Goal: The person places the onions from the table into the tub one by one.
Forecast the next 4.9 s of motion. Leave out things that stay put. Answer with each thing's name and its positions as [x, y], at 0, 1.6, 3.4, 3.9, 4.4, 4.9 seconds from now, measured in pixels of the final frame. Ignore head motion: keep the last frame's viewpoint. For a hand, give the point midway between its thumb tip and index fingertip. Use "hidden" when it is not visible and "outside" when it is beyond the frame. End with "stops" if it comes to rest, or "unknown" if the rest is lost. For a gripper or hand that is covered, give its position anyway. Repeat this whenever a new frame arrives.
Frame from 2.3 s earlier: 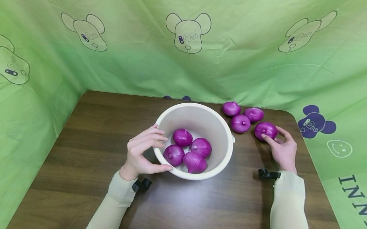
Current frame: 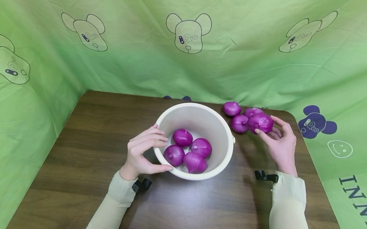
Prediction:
purple onion: [260, 123] [260, 115] [242, 117] [230, 119] [218, 126] [211, 130]
right hand: [274, 124] [275, 118] [257, 119] [245, 122] [233, 128] [226, 132]

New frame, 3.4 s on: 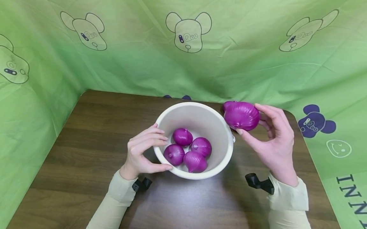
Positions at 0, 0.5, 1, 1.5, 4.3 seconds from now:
purple onion: [242, 116] [230, 119] [218, 125] [211, 129] [192, 142]
right hand: [257, 119] [245, 122] [233, 128] [226, 132] [235, 128]

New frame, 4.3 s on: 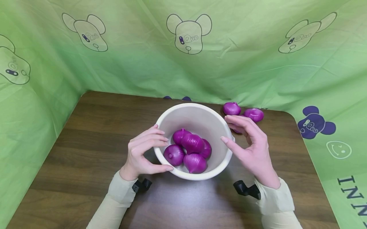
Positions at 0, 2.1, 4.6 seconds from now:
right hand: [235, 128] [265, 116] [263, 120]

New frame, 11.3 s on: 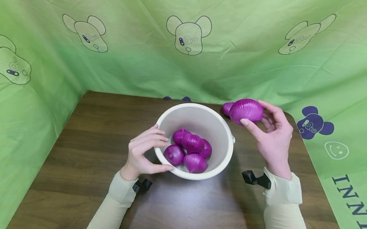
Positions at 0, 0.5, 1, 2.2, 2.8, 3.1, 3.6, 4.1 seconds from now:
purple onion: [247, 112] [245, 112] [242, 115] [222, 121] [208, 128] [196, 136] stops
right hand: [261, 111] [260, 112] [257, 115] [236, 121] [224, 126] [225, 125] [230, 124] [234, 123]

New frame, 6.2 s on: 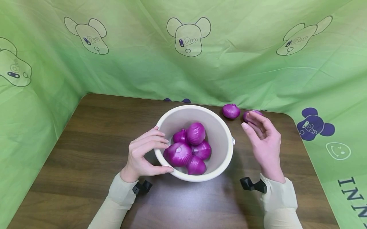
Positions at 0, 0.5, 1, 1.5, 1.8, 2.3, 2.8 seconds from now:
right hand: [256, 119] [259, 119] [260, 120] [262, 122] [262, 122] [268, 120] [271, 116]

